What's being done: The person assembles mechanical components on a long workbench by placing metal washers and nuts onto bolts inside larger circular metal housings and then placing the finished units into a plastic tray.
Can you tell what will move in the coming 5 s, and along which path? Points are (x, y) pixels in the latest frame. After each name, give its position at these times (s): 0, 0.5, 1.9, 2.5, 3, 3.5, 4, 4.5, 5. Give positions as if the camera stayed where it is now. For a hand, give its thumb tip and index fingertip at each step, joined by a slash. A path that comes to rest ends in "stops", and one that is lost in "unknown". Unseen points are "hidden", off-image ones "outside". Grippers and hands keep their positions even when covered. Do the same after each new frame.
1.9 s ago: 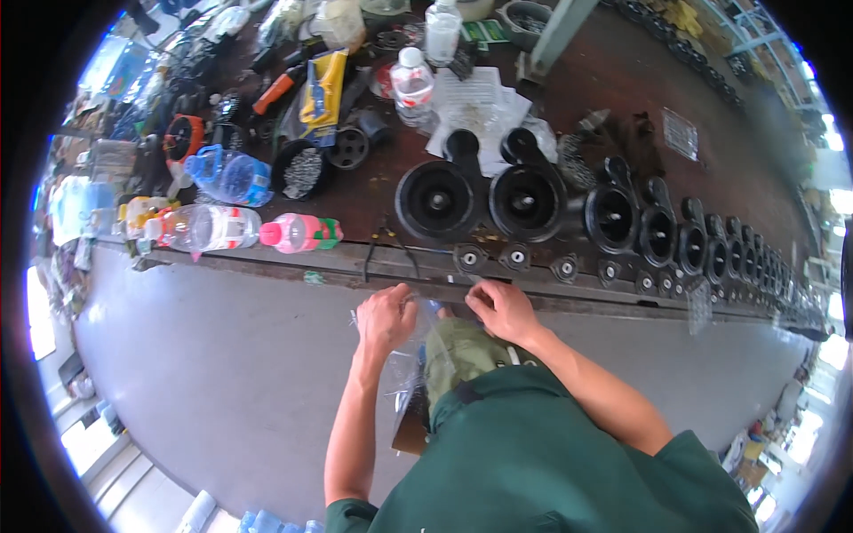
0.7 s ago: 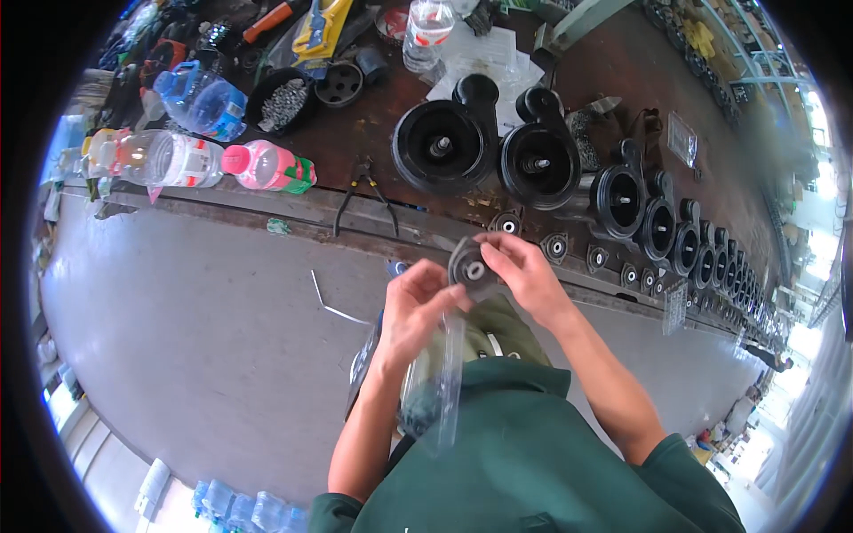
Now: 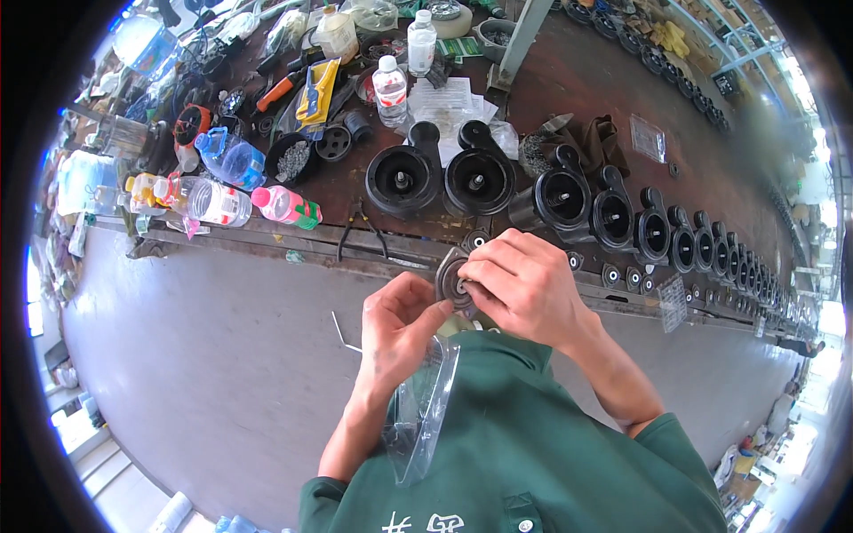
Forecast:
clear plastic tray: (420, 410) (429, 409) (452, 382) (460, 382) (455, 381) (452, 385) (456, 388) (459, 394) (460, 395)
metal flange cover with bearing: (460, 282) (477, 287) (515, 242) (519, 250) (517, 251) (510, 256) (519, 252) (521, 262) (523, 264)
left hand: (451, 304)/(437, 304) (459, 307)/(447, 306) (504, 261)/(500, 259) (508, 258)/(504, 263) (505, 257)/(503, 263) (500, 261)/(498, 268) (507, 266)/(502, 265) (508, 275)/(500, 279) (506, 276)/(503, 278)
right hand: (475, 285)/(473, 271) (499, 291)/(499, 277) (528, 249)/(515, 231) (535, 257)/(521, 242) (533, 256)/(519, 242) (523, 264)/(510, 252) (525, 273)/(514, 235) (525, 282)/(515, 245) (526, 285)/(513, 247)

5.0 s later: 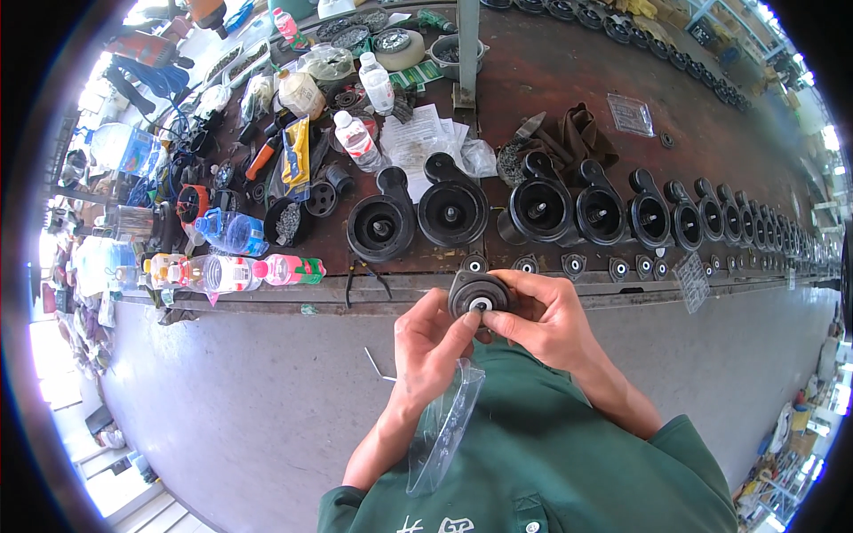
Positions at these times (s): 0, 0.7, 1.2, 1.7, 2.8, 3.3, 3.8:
clear plastic tray: (444, 428) (453, 425) (455, 430) (454, 422) (424, 380) (429, 378) (477, 323)
metal flange cover with bearing: (480, 301) (481, 305) (486, 318) (488, 314) (461, 302) (420, 268) (420, 268)
left hand: (473, 312)/(472, 313) (480, 315)/(474, 319) (482, 328)/(468, 334) (480, 320)/(469, 327) (435, 306)/(435, 309) (430, 319)/(429, 321) (471, 267)/(462, 274)
right hand: (491, 318)/(477, 282) (495, 322)/(484, 280) (499, 316)/(494, 301) (492, 313)/(498, 303) (467, 302)/(469, 300) (436, 277)/(442, 275) (481, 263)/(491, 260)

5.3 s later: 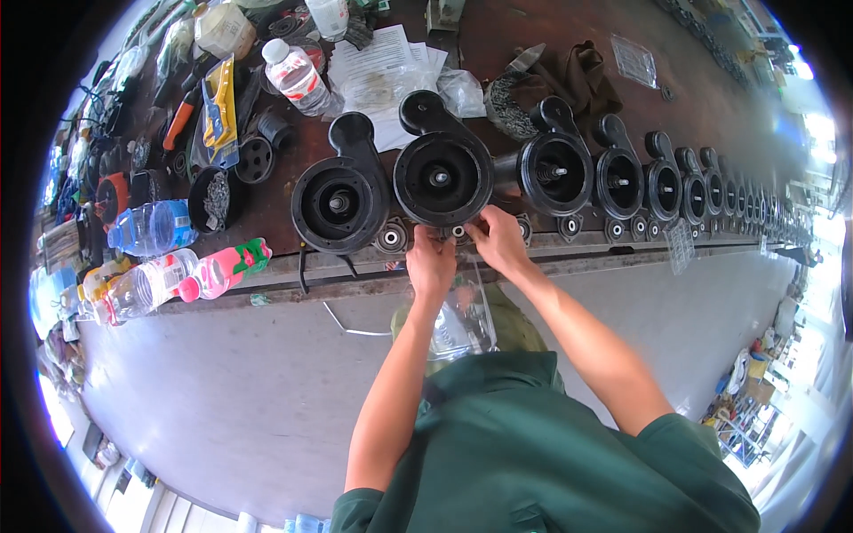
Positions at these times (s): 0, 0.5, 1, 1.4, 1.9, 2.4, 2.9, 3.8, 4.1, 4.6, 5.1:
right hand: (465, 228)/(469, 217) (462, 241)/(464, 224) (453, 242)/(462, 219) (461, 241)/(463, 225) (469, 226)/(470, 221) (466, 233)/(472, 235) (464, 222)/(472, 218) (463, 221)/(472, 217) (463, 225)/(471, 218) stops

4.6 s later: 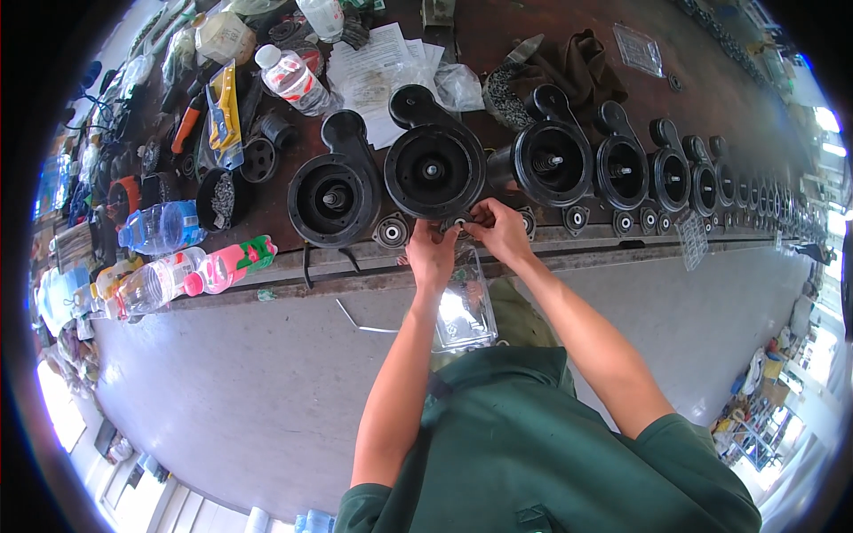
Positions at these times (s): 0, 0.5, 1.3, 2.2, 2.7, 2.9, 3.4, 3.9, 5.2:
clear plastic tray: (460, 297) (457, 296) (464, 298) (465, 296) (539, 285) (573, 277) (573, 249) stops
left hand: (455, 229)/(440, 219) (456, 229)/(439, 222) (457, 229)/(441, 224) (457, 224)/(436, 222) (523, 265)/(491, 252) (557, 256)/(542, 252) (554, 223)/(539, 221) stops
right hand: (467, 225)/(476, 214) (468, 225)/(476, 215) (466, 221)/(475, 210) (464, 216)/(478, 210) (557, 264)/(555, 265) (581, 250)/(582, 249) (564, 219)/(578, 205) (565, 219)/(577, 201) (560, 216)/(574, 198)

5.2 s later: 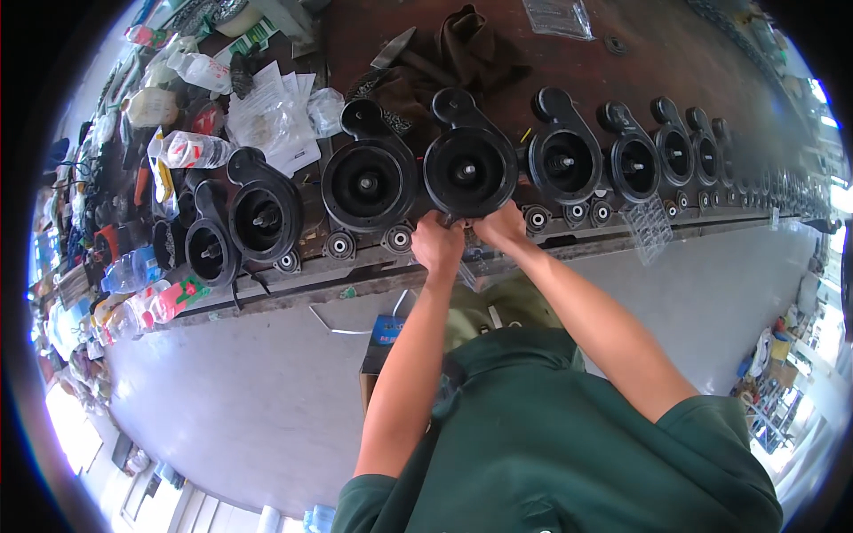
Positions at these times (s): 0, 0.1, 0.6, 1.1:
clear plastic tray: (485, 256) (480, 247) (457, 279) (417, 254)
left hand: (459, 224)/(442, 220) (458, 219)/(438, 218) (434, 267)/(425, 264) (384, 241)/(379, 252)
right hand: (465, 217)/(487, 195) (465, 215)/(488, 194) (459, 263)/(474, 246) (411, 230)/(437, 215)

